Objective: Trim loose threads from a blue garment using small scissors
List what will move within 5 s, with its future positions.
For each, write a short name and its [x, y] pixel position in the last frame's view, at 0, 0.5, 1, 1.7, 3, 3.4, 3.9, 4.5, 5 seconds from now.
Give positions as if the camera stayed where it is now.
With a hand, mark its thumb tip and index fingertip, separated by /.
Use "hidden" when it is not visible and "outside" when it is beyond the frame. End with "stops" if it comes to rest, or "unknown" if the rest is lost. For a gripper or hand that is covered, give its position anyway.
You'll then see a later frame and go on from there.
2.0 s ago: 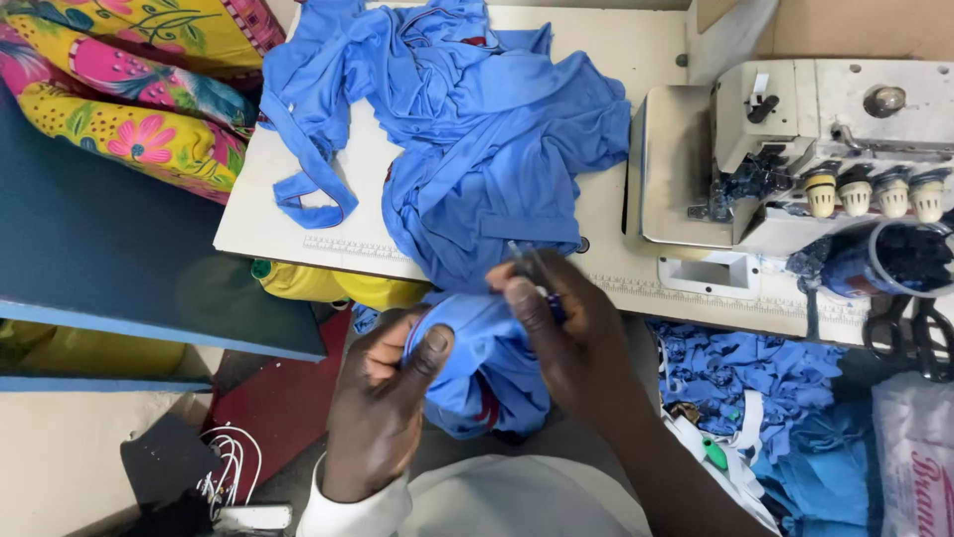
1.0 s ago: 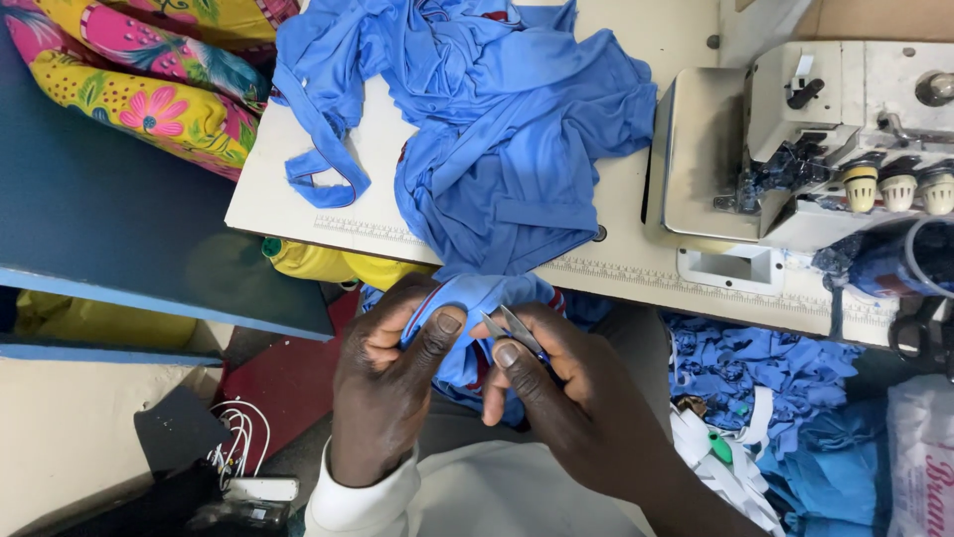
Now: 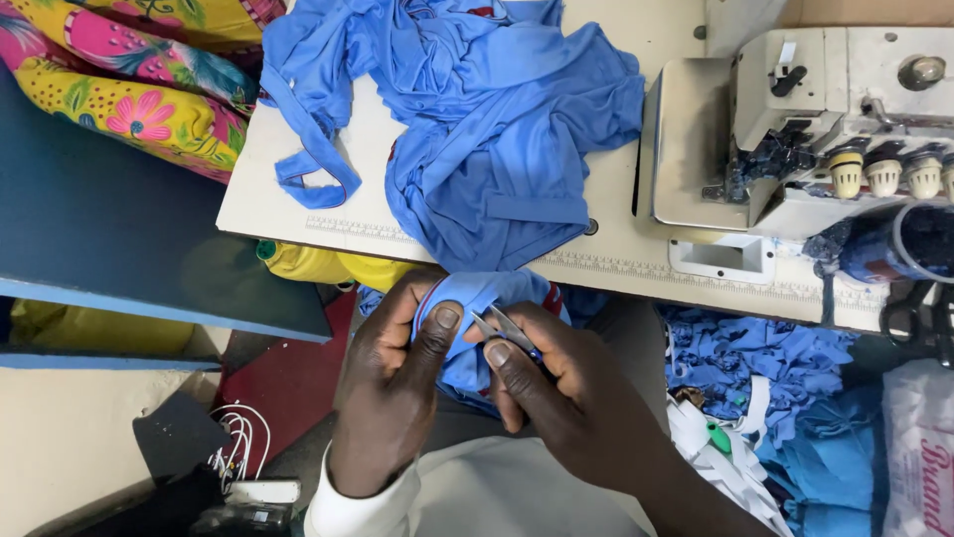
small thread snips: [508, 331] [509, 333] [543, 315] [511, 322] [510, 327] [511, 329] [526, 292] [545, 267] [506, 320]
blue garment with red stripes: [477, 328] [476, 328] [479, 337] [483, 320] [482, 322] [482, 327] [489, 350] [486, 341] [470, 322]
left hand: [452, 305]/[464, 319] [449, 307]/[467, 313] [465, 305]/[483, 301] [463, 319]/[455, 276] [461, 317]/[456, 280] [466, 322]/[462, 283] [485, 333]/[475, 291] [454, 298]/[472, 272] [448, 295]/[467, 289]
right hand: [496, 352]/[466, 347] [494, 351]/[457, 338] [538, 330]/[512, 335] [501, 341]/[475, 348] [497, 345]/[467, 354] [498, 346]/[478, 360] [510, 319]/[488, 281] [518, 279]/[509, 266] [496, 335]/[464, 326]

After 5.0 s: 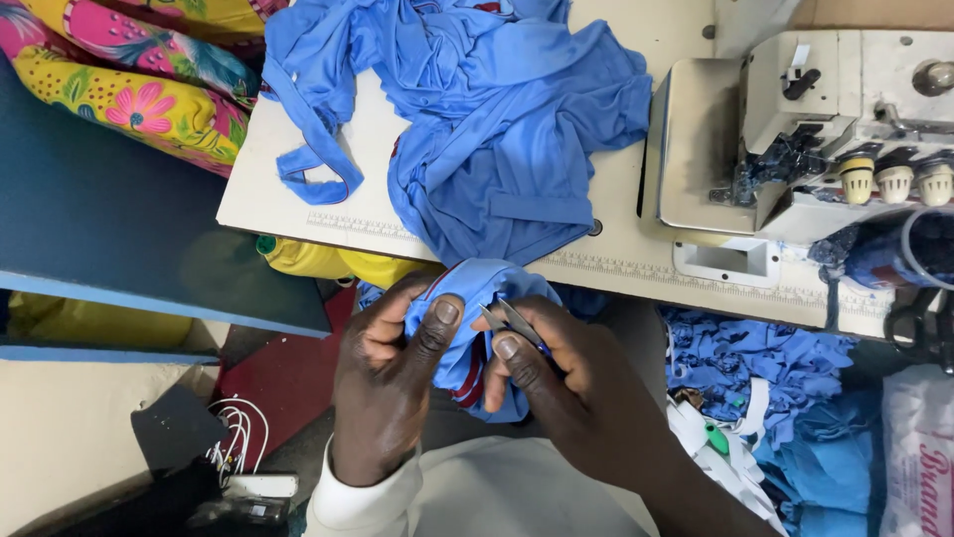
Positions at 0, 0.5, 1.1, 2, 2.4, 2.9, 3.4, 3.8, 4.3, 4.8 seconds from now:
small thread snips: [514, 327] [515, 323] [510, 321] [514, 325] [507, 338] [507, 339] [514, 327] [534, 309] [520, 335] [521, 338]
blue garment with red stripes: [477, 328] [476, 331] [477, 333] [476, 321] [474, 334] [475, 338] [478, 354] [482, 331] [479, 343] [479, 345]
left hand: [455, 300]/[474, 293] [456, 303]/[475, 295] [456, 302]/[478, 299] [455, 311]/[458, 278] [450, 312]/[459, 302] [456, 317]/[464, 309] [481, 327]/[492, 322] [464, 324]/[460, 273] [461, 323]/[435, 288] [465, 326]/[436, 292]
right hand: [504, 343]/[471, 331] [503, 343]/[465, 329] [499, 340]/[472, 337] [506, 349]/[475, 338] [497, 356]/[463, 349] [496, 360]/[462, 353] [505, 348]/[492, 366] [528, 328]/[499, 340] [509, 355]/[476, 349] [509, 356]/[476, 354]

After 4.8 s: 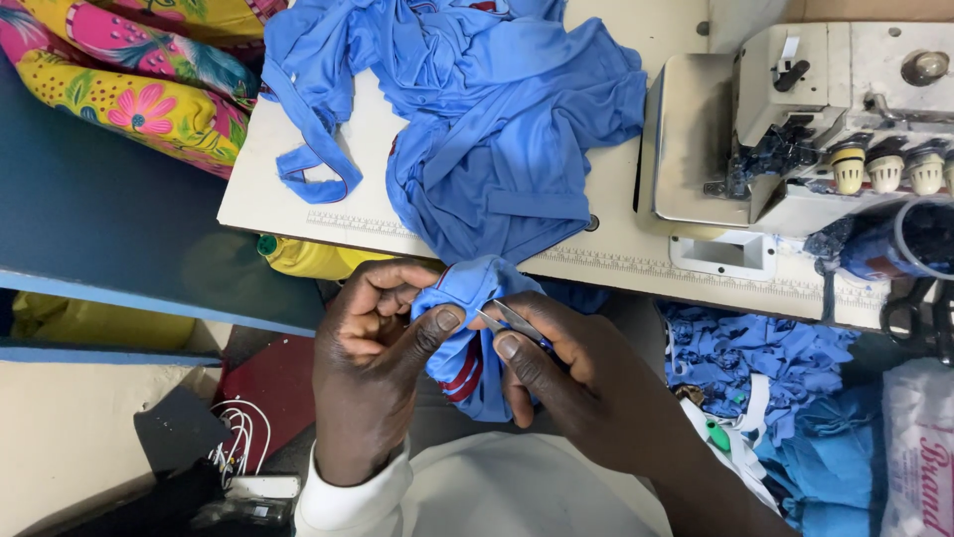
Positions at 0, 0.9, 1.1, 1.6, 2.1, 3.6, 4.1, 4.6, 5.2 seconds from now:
small thread snips: [514, 324] [594, 288] [522, 294] [516, 300] [510, 325] [514, 316] [519, 310] [517, 316] [518, 318]
blue garment with red stripes: [474, 333] [498, 338] [485, 330] [480, 322] [483, 313] [472, 332] stops
left hand: [460, 314]/[431, 281] [455, 305]/[438, 276] [458, 296]/[446, 276] [451, 294]/[434, 278] [445, 294]/[430, 280] [448, 305]/[433, 275] [447, 305]/[433, 274] [458, 309]/[437, 283] [461, 309]/[440, 286]
right hand: [502, 341]/[471, 340] [569, 287]/[559, 304] [492, 311]/[496, 312] [510, 318]/[486, 313] [496, 341]/[464, 328] [501, 334]/[471, 321] [512, 329]/[479, 323] [507, 334]/[473, 321] [511, 337]/[476, 327]

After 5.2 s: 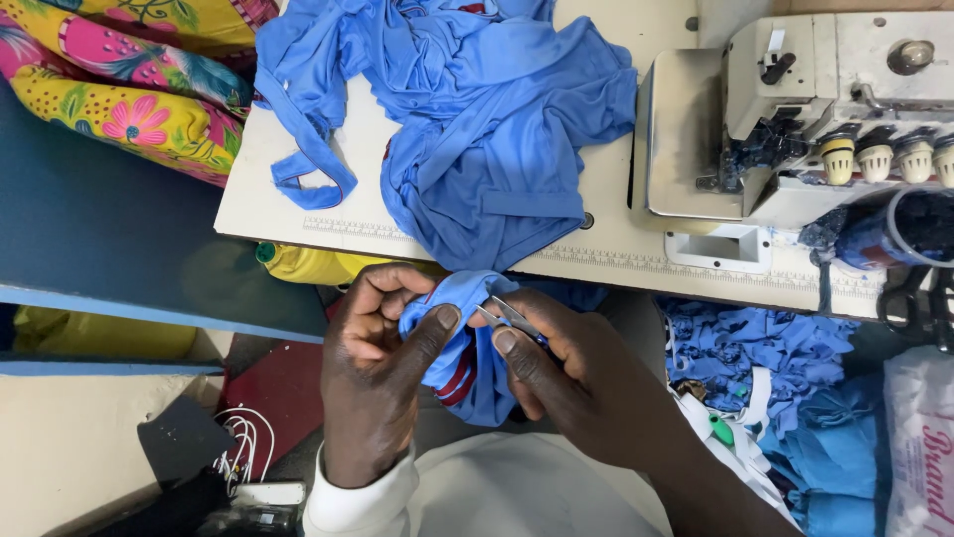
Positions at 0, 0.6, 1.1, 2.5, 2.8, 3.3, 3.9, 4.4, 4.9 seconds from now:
small thread snips: [510, 318] [507, 322] [520, 309] [555, 283] [520, 313] [529, 296] [539, 276] [527, 320] [510, 328]
blue garment with red stripes: [467, 340] [465, 342] [470, 345] [484, 351] [473, 342] [476, 354] [496, 363] [482, 355] [474, 352]
left hand: [453, 311]/[432, 288] [457, 313]/[433, 289] [447, 312]/[431, 281] [450, 317]/[435, 282] [447, 315]/[433, 279] [452, 313]/[438, 283] [481, 329]/[484, 304] [455, 295]/[464, 305] [458, 294]/[457, 281]
right hand: [503, 337]/[469, 328] [495, 341]/[466, 338] [514, 329]/[487, 323] [544, 299]/[521, 313] [511, 330]/[487, 329] [503, 309]/[493, 300] [518, 290]/[536, 324] [519, 342]/[487, 335] [500, 346]/[475, 338]

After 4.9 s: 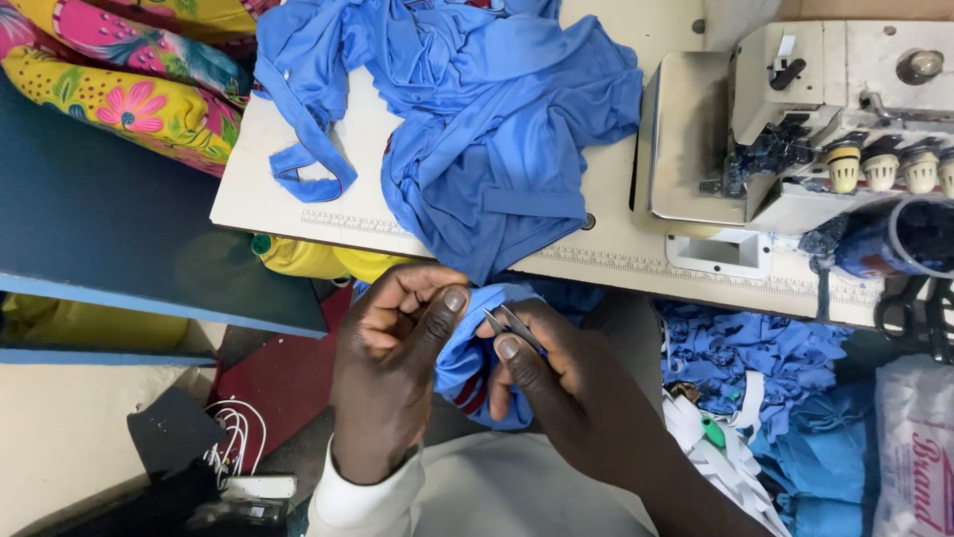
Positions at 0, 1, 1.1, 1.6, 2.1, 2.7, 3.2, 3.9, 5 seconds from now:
small thread snips: [514, 330] [514, 327] [512, 325] [535, 287] [545, 291] [536, 328] [536, 326] [558, 295] [550, 296]
blue garment with red stripes: [477, 352] [480, 352] [478, 351] [491, 360] [505, 351] [502, 325] [498, 322] [504, 325] [481, 344]
left hand: [462, 294]/[462, 280] [451, 291]/[454, 275] [453, 292]/[455, 275] [448, 293]/[452, 274] [498, 315]/[506, 305] [488, 309]/[496, 292] [488, 312]/[495, 295] [458, 299]/[473, 283] [474, 308]/[487, 315]
right hand: [504, 347]/[479, 338] [504, 342]/[474, 338] [501, 339]/[474, 340] [514, 293]/[544, 328] [521, 296]/[548, 325] [529, 345]/[499, 341] [525, 343]/[495, 346] [513, 326]/[535, 266] [504, 358]/[502, 289]

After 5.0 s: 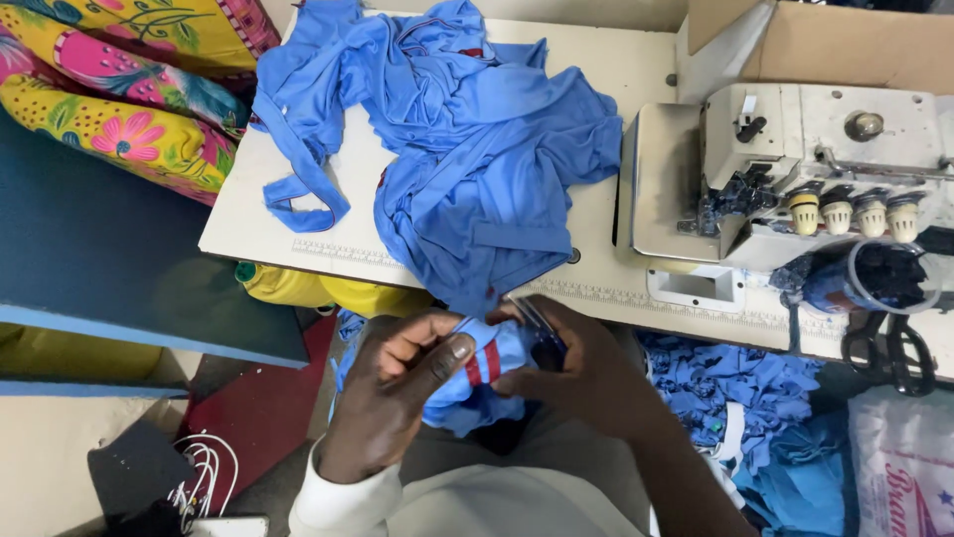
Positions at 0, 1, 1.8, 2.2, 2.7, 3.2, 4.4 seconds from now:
small thread snips: [540, 327] [539, 318] [488, 380] [492, 379] [511, 347] [503, 333] [507, 336]
blue garment with red stripes: [474, 373] [486, 378] [450, 328] [465, 320] stops
left hand: [468, 338]/[480, 345] [486, 375]/[478, 371] [438, 320]/[421, 331] [445, 323]/[459, 288] [455, 310]/[460, 298] [452, 303]/[462, 305] [475, 323]/[466, 306]
right hand: [496, 386]/[494, 319] [524, 354]/[517, 332] [471, 377]/[480, 368] [486, 383]/[478, 355] [502, 358]/[483, 345] [503, 351]/[479, 349] [503, 353]/[484, 358]

